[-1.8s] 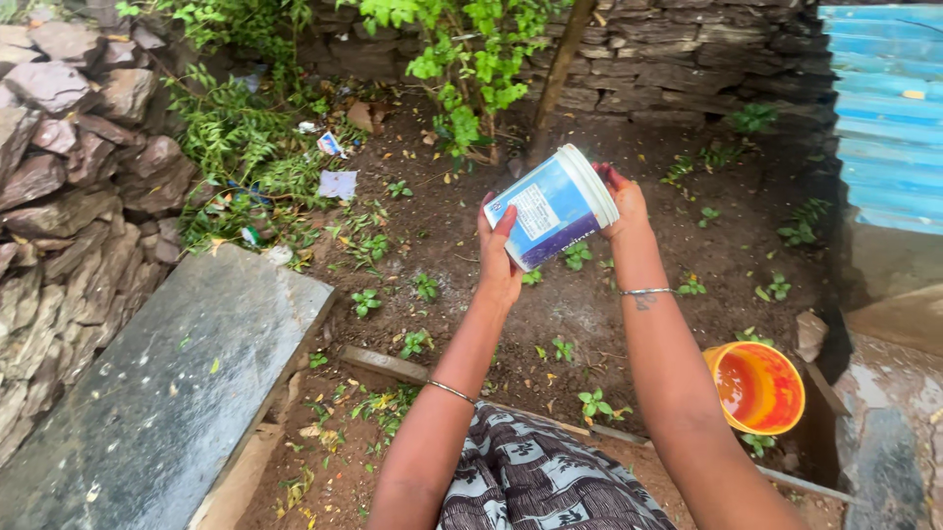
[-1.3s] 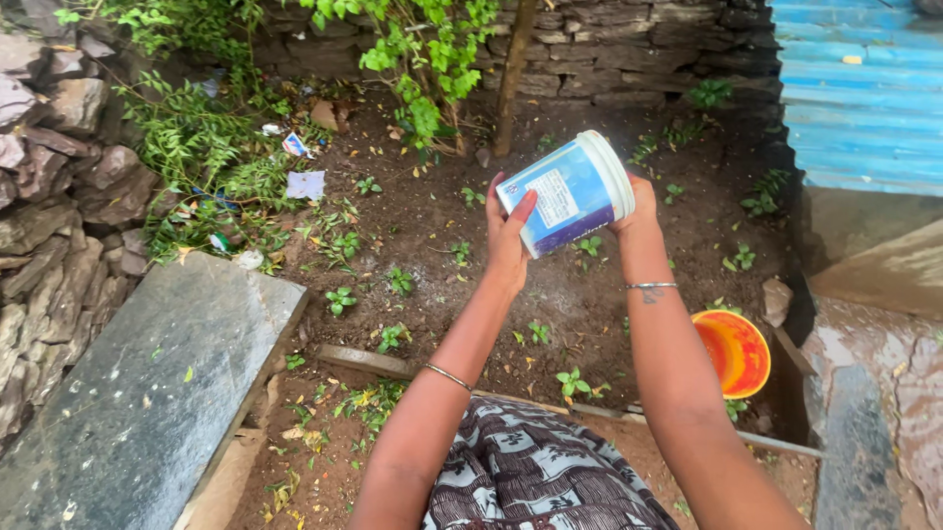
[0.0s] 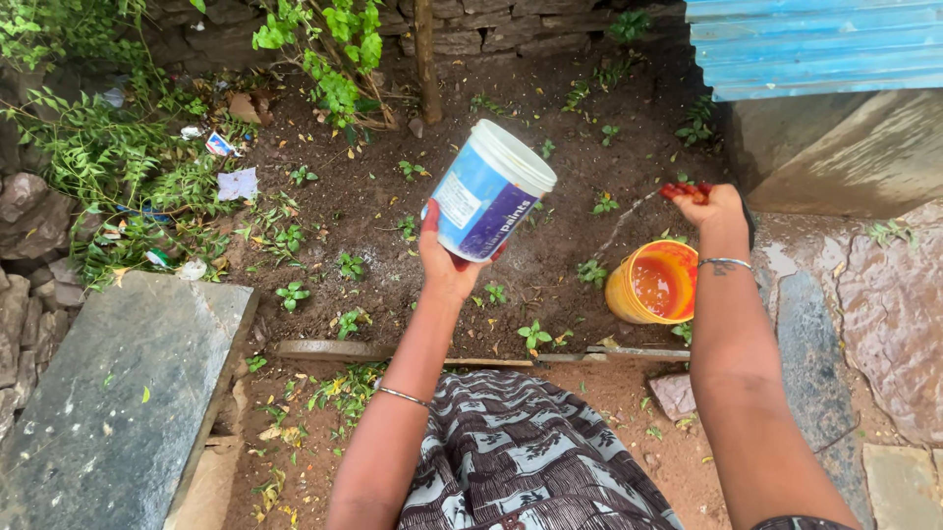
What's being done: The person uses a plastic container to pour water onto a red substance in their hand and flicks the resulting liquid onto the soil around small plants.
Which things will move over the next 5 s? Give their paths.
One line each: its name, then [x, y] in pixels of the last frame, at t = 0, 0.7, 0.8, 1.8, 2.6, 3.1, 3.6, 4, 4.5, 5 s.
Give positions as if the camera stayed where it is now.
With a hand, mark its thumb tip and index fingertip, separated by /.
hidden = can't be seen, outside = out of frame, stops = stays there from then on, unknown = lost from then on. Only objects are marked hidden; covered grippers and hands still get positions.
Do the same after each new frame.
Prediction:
blue and white plastic paint container: [488, 191] [519, 198] [527, 194] [569, 201] [546, 198] [545, 199] [552, 204] [543, 201] [524, 210] [527, 198]
left hand: [427, 203]/[467, 193] [456, 212]/[500, 201] [463, 209]/[509, 198] [531, 217]/[499, 204] [496, 226]/[524, 204] [499, 226]/[514, 207] [522, 224]/[483, 215] [503, 229]/[493, 215] [482, 240]/[499, 220] [488, 225]/[473, 215]
right hand: [699, 179]/[681, 173] [677, 143]/[654, 141] [653, 140]/[629, 137] [598, 139]/[595, 138] [604, 161]/[593, 167] [601, 150]/[583, 154] [577, 148]/[565, 148] [571, 141]/[564, 138] [606, 137]/[587, 141] [573, 132]/[561, 131]

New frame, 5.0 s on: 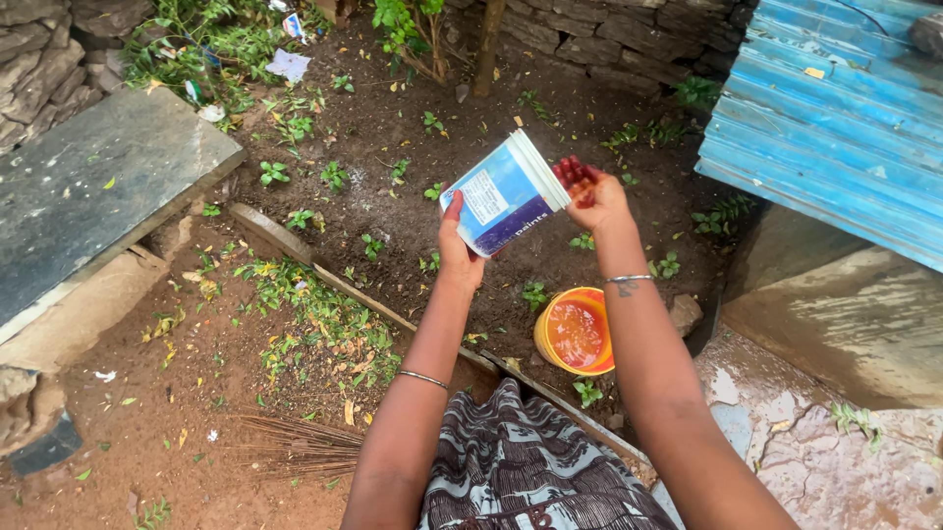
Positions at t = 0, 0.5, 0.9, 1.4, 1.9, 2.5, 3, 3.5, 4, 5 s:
blue and white plastic paint container: [505, 194] [459, 195] [402, 213] [363, 233] [399, 214] [430, 207] [427, 205] [423, 212] [423, 215] [461, 200]
left hand: [455, 196]/[452, 185] [416, 201]/[393, 184] [348, 234]/[374, 215] [309, 260]/[338, 237] [350, 230]/[341, 217] [389, 214]/[362, 194] [379, 214]/[368, 194] [372, 222]/[366, 203] [369, 226]/[369, 208] [415, 203]/[409, 185]
right hand: [587, 168]/[576, 160] [519, 163]/[513, 162] [474, 168]/[471, 165] [470, 211]/[456, 212] [481, 198]/[467, 200] [503, 183]/[492, 176] [501, 197]/[482, 189] [500, 231]/[486, 227] [505, 234]/[488, 231] [523, 180]/[509, 177]

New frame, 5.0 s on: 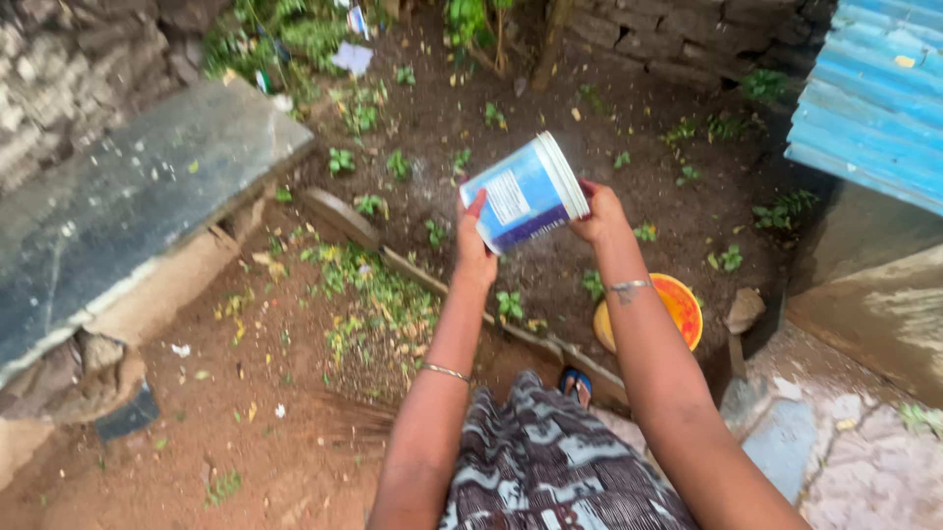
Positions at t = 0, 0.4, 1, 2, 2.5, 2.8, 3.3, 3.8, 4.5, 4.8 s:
blue and white plastic paint container: [523, 193] [585, 188] [656, 169] [611, 179] [671, 169] [676, 163] [605, 168] [594, 170] [632, 150] [620, 134]
left hand: [480, 195]/[470, 177] [548, 184]/[523, 162] [602, 167]/[624, 165] [564, 174]/[580, 172] [638, 159]/[604, 147] [625, 156]/[635, 157] [552, 165]/[583, 163] [545, 169]/[566, 169] [607, 147]/[567, 122] [587, 132]/[553, 110]
right hand: [578, 174]/[563, 172] [637, 174]/[620, 166] [719, 159]/[709, 147] [762, 134]/[745, 128] [715, 160]/[709, 155] [720, 155]/[715, 148] [752, 131]/[734, 125] [743, 118]/[720, 114] [664, 152]/[645, 141] [662, 140]/[643, 128]

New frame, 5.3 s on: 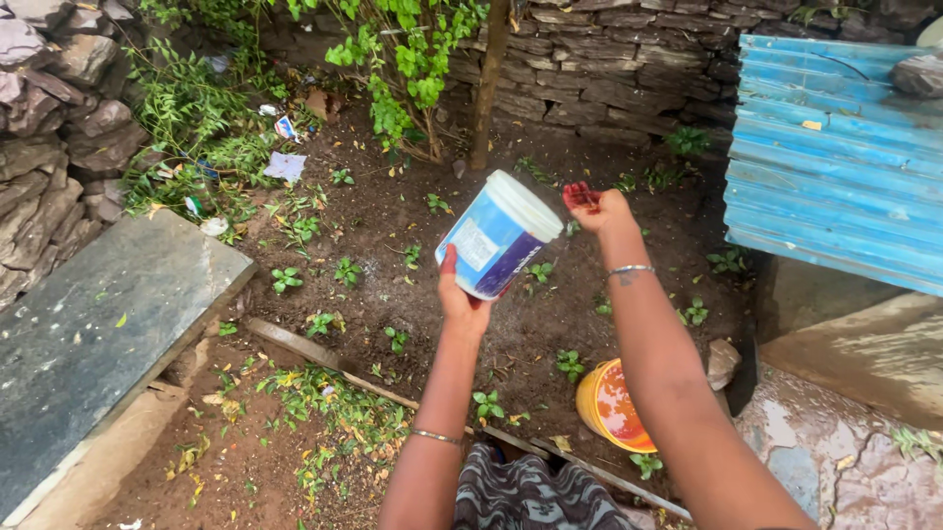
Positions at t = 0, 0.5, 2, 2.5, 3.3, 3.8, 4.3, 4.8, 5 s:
blue and white plastic paint container: [498, 236] [463, 238] [460, 241] [488, 241] [640, 267] [712, 290] [704, 293] [675, 292] [682, 294]
left hand: [448, 251]/[454, 234] [417, 250]/[413, 237] [415, 248]/[419, 246] [446, 243]/[437, 237] [606, 256]/[583, 231] [687, 278]/[644, 241] [662, 277]/[637, 261] [634, 276]/[619, 265] [643, 278]/[624, 263]
right hand: [588, 189]/[580, 180] [601, 172]/[588, 170] [592, 164]/[584, 160] [591, 186]/[572, 184] [699, 257]/[691, 251] [740, 285]/[722, 268] [756, 302]/[748, 297] [770, 314]/[756, 306] [774, 314]/[760, 306]

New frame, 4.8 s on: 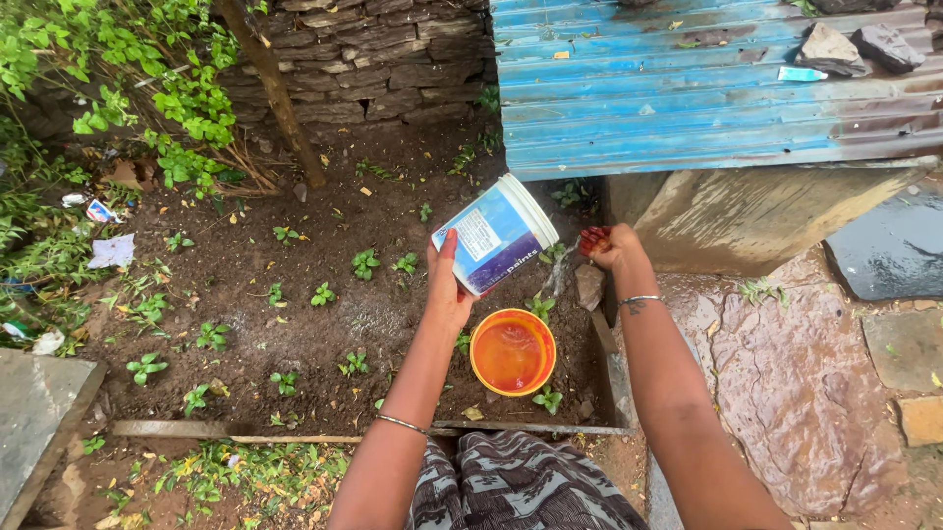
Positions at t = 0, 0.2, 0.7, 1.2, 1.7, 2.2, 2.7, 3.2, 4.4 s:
blue and white plastic paint container: [495, 234] [500, 234] [542, 229] [542, 227] [509, 238] [504, 245] [524, 240] [541, 240] [521, 245]
left hand: [449, 233]/[445, 227] [457, 232]/[449, 224] [512, 225]/[480, 207] [496, 225]/[488, 215] [464, 237]/[463, 230] [460, 243]/[459, 238] [488, 238]/[463, 226] [514, 235]/[478, 213] [482, 242]/[470, 235]
right hand: [605, 225]/[592, 222] [607, 224]/[594, 221] [588, 215]/[568, 207] [602, 220]/[586, 212] [614, 229]/[598, 222] [614, 227]/[596, 224] [587, 219]/[572, 214] [596, 222]/[575, 214] [614, 223]/[593, 216]

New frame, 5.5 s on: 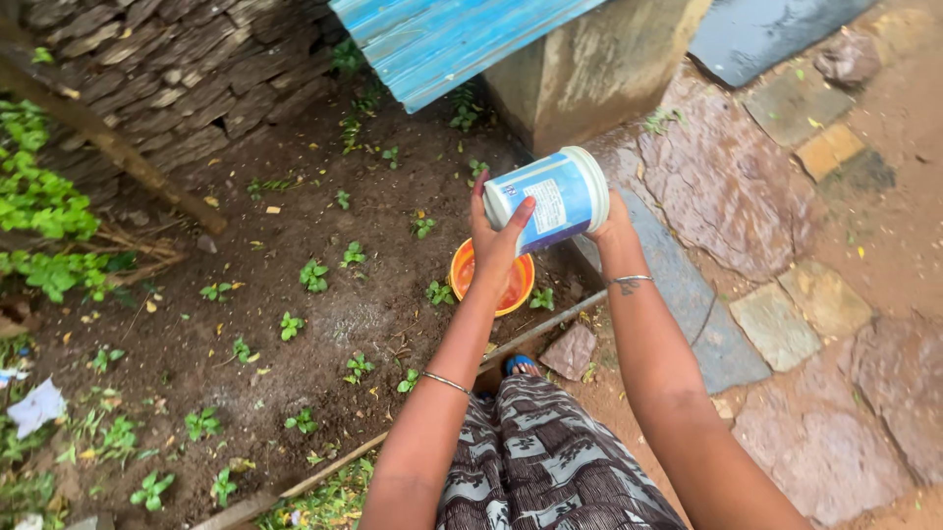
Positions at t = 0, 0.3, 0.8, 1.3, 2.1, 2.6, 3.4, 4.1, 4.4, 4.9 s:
blue and white plastic paint container: [547, 200] [542, 212] [553, 225] [575, 229] [589, 218] [551, 225] [525, 228] [490, 259] [529, 336] [577, 382]
left hand: [531, 204]/[485, 172] [506, 209]/[484, 191] [515, 222]/[493, 208] [549, 225]/[515, 204] [583, 224]/[531, 180] [537, 226]/[490, 198] [506, 228]/[464, 214] [461, 270]/[442, 270] [482, 379]/[465, 380] [497, 471]/[496, 466]
right hand: [590, 179]/[570, 170] [595, 197]/[574, 189] [598, 206]/[586, 226] [616, 214]/[598, 207] [610, 193]/[592, 181] [590, 230]/[573, 230] [586, 220]/[576, 226] [530, 237]/[528, 236] [550, 325]/[552, 327] [580, 362]/[589, 350]

